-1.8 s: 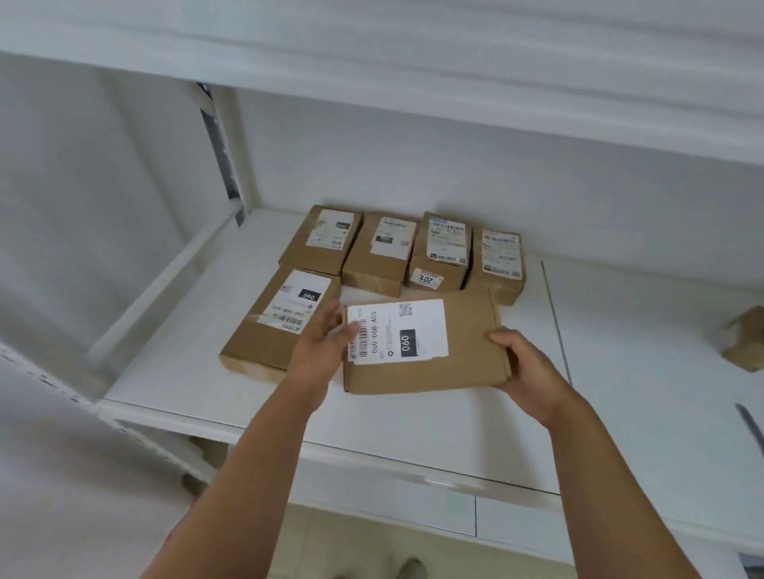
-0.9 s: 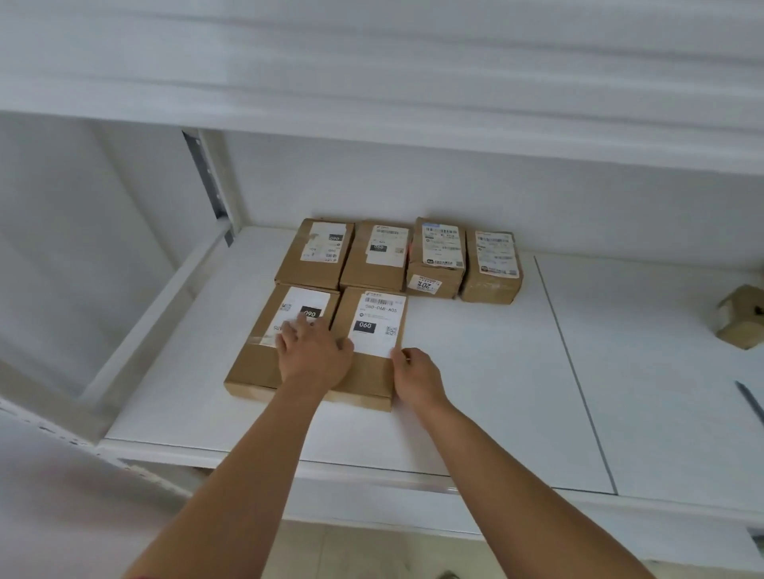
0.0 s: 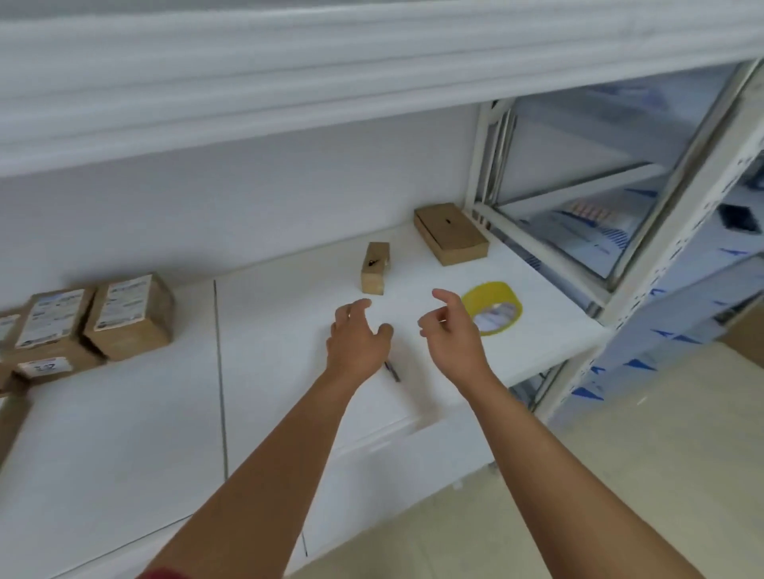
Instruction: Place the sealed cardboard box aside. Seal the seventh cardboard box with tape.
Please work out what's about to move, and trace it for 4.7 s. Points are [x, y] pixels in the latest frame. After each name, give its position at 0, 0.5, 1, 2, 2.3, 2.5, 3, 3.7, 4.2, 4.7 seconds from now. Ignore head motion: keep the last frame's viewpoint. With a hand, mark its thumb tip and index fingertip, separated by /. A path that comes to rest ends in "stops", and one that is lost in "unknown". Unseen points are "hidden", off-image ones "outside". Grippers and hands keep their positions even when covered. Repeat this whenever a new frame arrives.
plain flat cardboard box with tear: [450, 233] [450, 233] [450, 233] [308, 325] [285, 394] [296, 392] [299, 383] [292, 385] stops
yellow roll of packing tape: [491, 308] [491, 308] [491, 308] [491, 308] [491, 308] [491, 308] [491, 308] [491, 308] [487, 307] [510, 304]
left hand: [385, 325]/[369, 302] [452, 265]/[449, 260] [453, 261]/[428, 254] [243, 326]/[257, 322] [213, 399]/[209, 387] [233, 384]/[229, 377] [240, 370]/[240, 367] [418, 320]/[424, 303] [428, 325]/[431, 325] [415, 322]/[417, 321]
right hand: [429, 317]/[431, 294] [494, 254]/[492, 243] [476, 242]/[494, 230] [360, 280]/[355, 294] [328, 356]/[335, 374] [309, 373]/[343, 341] [298, 409]/[300, 379] [465, 286]/[471, 272] [470, 302]/[481, 301] [477, 300]/[493, 299]

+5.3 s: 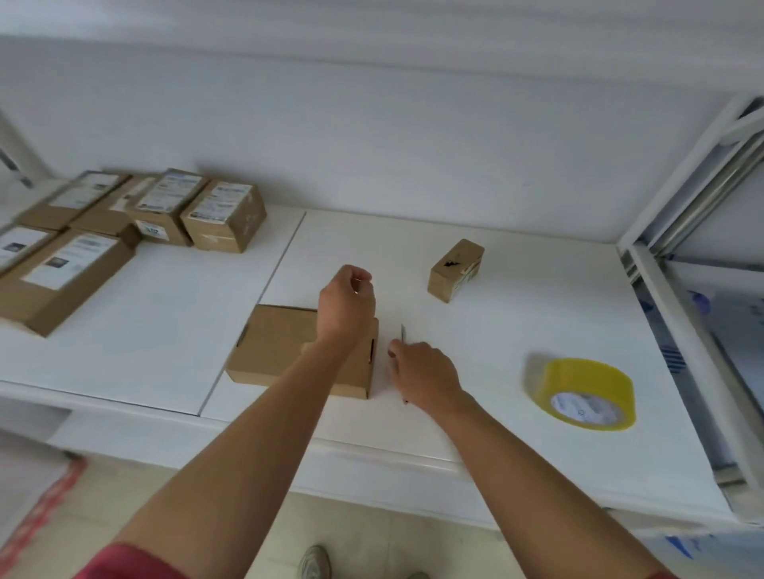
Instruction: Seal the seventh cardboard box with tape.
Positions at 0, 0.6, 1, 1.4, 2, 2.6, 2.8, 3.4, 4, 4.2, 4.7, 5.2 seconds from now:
slim metal utility knife: [403, 358] [598, 293] [588, 296] [617, 302] [609, 303] [620, 330] [620, 330] [623, 333] [595, 326] [589, 330] [552, 326] [553, 316]
left hand: [357, 286]/[369, 277] [502, 367]/[517, 371] [524, 390]/[544, 375] [543, 367]/[552, 371] [472, 354]/[485, 364] [467, 352]/[486, 352] [511, 378]/[526, 360] [518, 382]/[505, 385] [483, 358]/[498, 368] [473, 351]/[482, 363] [456, 339]/[466, 347] [456, 341]/[463, 349]
right hand: [395, 352]/[398, 349] [594, 287]/[579, 285] [577, 293]/[562, 289] [608, 295]/[589, 292] [601, 300]/[581, 293] [601, 327]/[600, 333] [603, 327]/[600, 334] [603, 335]/[600, 342] [580, 326]/[572, 334] [579, 329]/[570, 339] [542, 324]/[537, 339] [538, 315]/[531, 325]

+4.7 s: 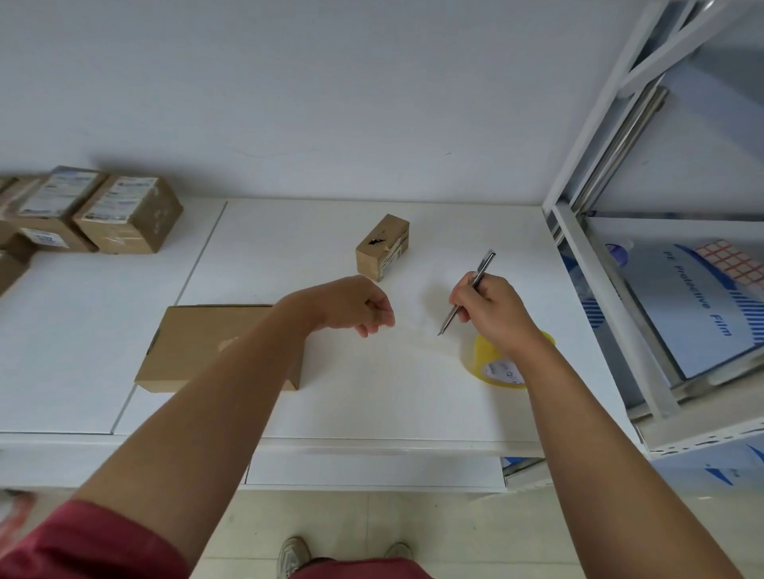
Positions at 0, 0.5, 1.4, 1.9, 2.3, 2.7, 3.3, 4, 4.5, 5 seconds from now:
yellow roll of packing tape: [511, 361] [511, 361] [481, 352] [515, 355] stops
slim metal utility knife: [467, 293] [468, 283] [518, 313] [516, 305] [518, 302] [380, 345] stops
left hand: [380, 317]/[388, 324] [380, 319]/[387, 327] [357, 321]/[362, 327] [350, 323]/[349, 330] [358, 315]/[352, 323] [299, 302]/[304, 304] [181, 318]/[201, 313] [188, 340]/[197, 329] [178, 347]/[198, 331] [197, 374]/[215, 328]
right hand: [458, 292]/[454, 308] [455, 283]/[448, 294] [499, 326]/[501, 325] [502, 329]/[502, 317] [498, 316]/[505, 311] [387, 361]/[378, 338] [249, 309]/[243, 313] [248, 334]/[248, 341] [258, 335]/[260, 315] [197, 383]/[230, 334]

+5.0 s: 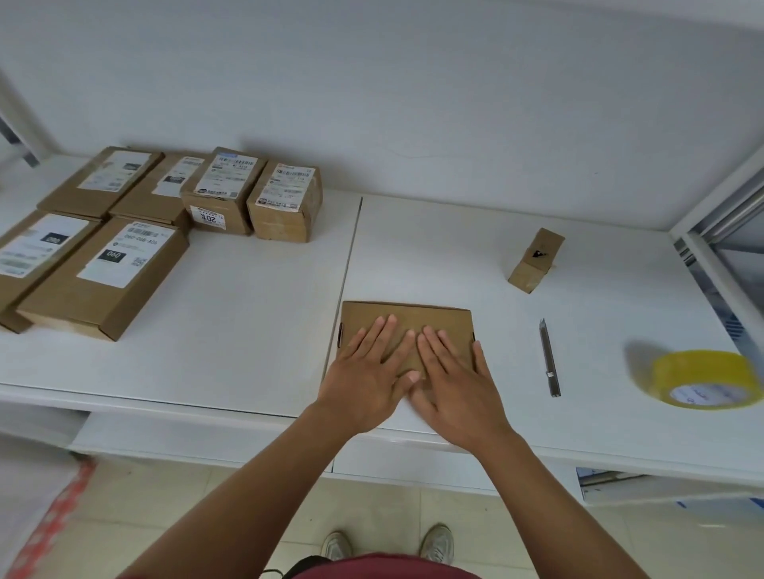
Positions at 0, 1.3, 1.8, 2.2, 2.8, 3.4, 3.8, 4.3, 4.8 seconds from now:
plain flat cardboard box with tear: [406, 344] [406, 344] [406, 344] [406, 344] [406, 344] [406, 344] [406, 344] [462, 355] [469, 358]
yellow roll of packing tape: [704, 378] [700, 372] [720, 353] outside [561, 303] [515, 417] [506, 420] [503, 420] [511, 421]
left hand: [414, 372]/[410, 327] [595, 367]/[573, 308] [651, 389]/[621, 368] [654, 317]/[699, 372] [488, 291]/[489, 293] [471, 293]/[465, 295] [442, 300]/[441, 299] [469, 330]/[466, 303] [457, 411]/[454, 319]
right hand: [413, 380]/[421, 333] [715, 372]/[714, 350] [734, 346]/[744, 330] outside [579, 304]/[597, 269] [509, 376]/[494, 352] [499, 383]/[480, 360] [496, 381]/[490, 357] [502, 385]/[525, 364]

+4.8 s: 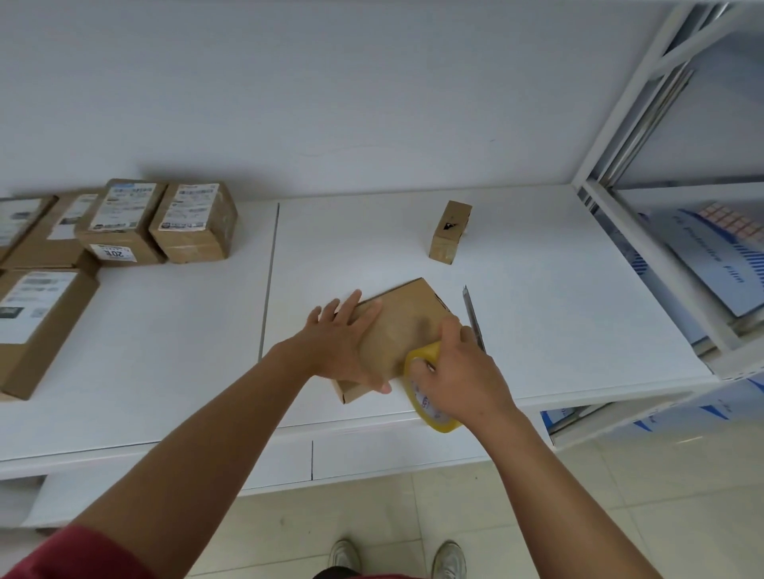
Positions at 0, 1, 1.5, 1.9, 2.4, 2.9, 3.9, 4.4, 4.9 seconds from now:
plain flat cardboard box with tear: [392, 337] [410, 288] [422, 406] [453, 365] [396, 372] [334, 266] [322, 309] [319, 304] [304, 304]
yellow roll of packing tape: [434, 387] [428, 367] [427, 274] [421, 268] [410, 257] [421, 365] [419, 343] stops
slim metal utility knife: [474, 320] [474, 320] [474, 320] [474, 320] [474, 320] [474, 320] [470, 307] [366, 213] [388, 269]
left hand: [387, 390]/[377, 303] [365, 362]/[369, 212] [389, 466]/[409, 346] [375, 456]/[397, 286] [384, 420]/[375, 331] [336, 295]/[298, 233] [350, 329]/[339, 286] [351, 332]/[342, 286] [335, 322]/[321, 280]
right hand: [419, 355]/[439, 331] [447, 302]/[419, 306] [425, 240]/[414, 231] [447, 267]/[440, 271] [409, 215]/[388, 207] [408, 314]/[389, 303] [466, 318]/[478, 311] [356, 247]/[355, 239] [386, 268]/[382, 287]

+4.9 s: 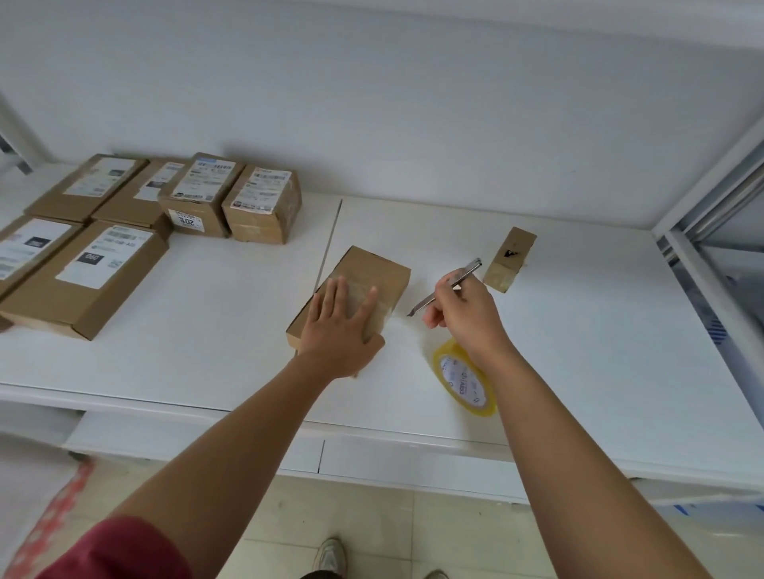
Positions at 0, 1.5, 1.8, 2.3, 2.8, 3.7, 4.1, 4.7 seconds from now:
plain flat cardboard box with tear: [352, 304] [350, 303] [349, 303] [347, 305] [347, 305] [359, 339] [331, 350] [323, 354]
yellow roll of packing tape: [466, 378] [468, 378] [465, 378] [506, 373] [519, 373] [531, 362] stops
slim metal utility knife: [444, 288] [440, 283] [483, 317] [502, 314] [504, 322] [436, 357] stops
left hand: [378, 329]/[371, 284] [382, 314]/[371, 284] [385, 314]/[371, 285] [384, 313]/[368, 284] [384, 316]/[368, 288] [372, 370]/[365, 295] [327, 380]/[320, 298] [301, 311]/[292, 322]
right hand: [442, 286]/[434, 304] [438, 294]/[433, 286] [448, 331]/[469, 328] [469, 339]/[493, 327] [494, 357]/[498, 334] [436, 366]/[432, 346] [349, 307]/[356, 294] [321, 301]/[337, 309]

